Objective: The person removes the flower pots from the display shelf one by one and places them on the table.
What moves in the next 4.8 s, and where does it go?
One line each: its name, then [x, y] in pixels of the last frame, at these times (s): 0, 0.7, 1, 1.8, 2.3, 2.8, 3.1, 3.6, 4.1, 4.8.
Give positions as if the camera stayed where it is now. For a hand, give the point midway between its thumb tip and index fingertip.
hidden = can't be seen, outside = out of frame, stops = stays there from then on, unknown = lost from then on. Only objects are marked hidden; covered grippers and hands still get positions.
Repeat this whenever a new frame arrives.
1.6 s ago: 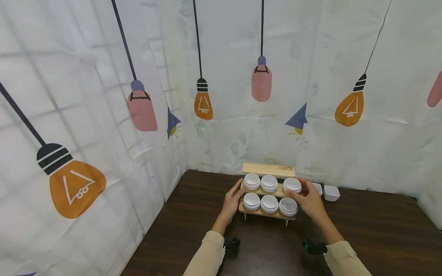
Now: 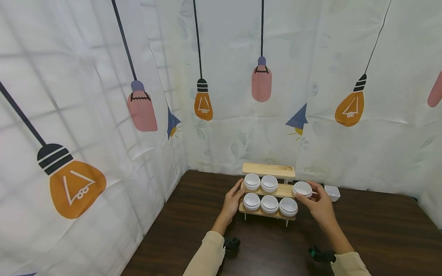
round white flower pot: [303, 190] [305, 193] [307, 194] [309, 198] [313, 200] [315, 201] stops
right hand: [297, 189] [300, 192] [301, 194] [304, 197] [308, 200] [311, 202] stops

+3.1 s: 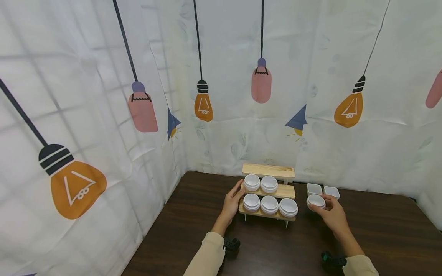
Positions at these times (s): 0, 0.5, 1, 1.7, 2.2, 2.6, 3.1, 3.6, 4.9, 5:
right hand: [311, 202] [311, 202] [311, 203] [312, 204] [311, 203] [312, 203] [312, 203] [312, 203] [300, 187] [294, 185]

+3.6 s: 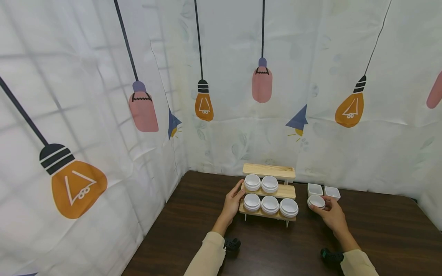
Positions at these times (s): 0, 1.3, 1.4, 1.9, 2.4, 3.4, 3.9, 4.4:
right hand: [312, 204] [301, 187] [294, 185] [274, 184] [268, 184] stops

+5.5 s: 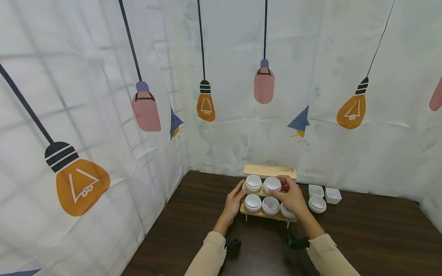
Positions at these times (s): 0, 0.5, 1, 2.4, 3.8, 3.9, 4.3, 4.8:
round white flower pot: [272, 185] [276, 185] [280, 185] [293, 187] [307, 195] [308, 196] [313, 197] [320, 200]
right hand: [267, 185] [270, 185] [275, 185] [289, 187] [303, 195] [304, 195] [308, 198] [316, 201]

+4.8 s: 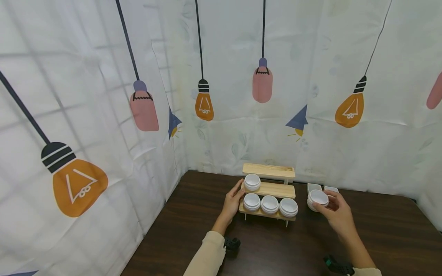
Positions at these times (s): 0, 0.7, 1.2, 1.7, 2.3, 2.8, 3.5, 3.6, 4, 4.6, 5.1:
round white flower pot: [318, 199] [328, 203] [334, 205] stops
right hand: [315, 199] [325, 204] [330, 206] stops

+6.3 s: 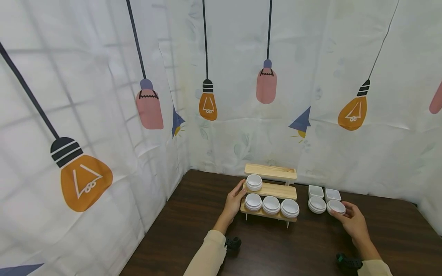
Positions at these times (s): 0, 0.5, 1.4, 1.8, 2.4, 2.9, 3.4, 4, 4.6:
right hand: [335, 208] [339, 206] [302, 188] [285, 186] [268, 183] [258, 182] [252, 182] stops

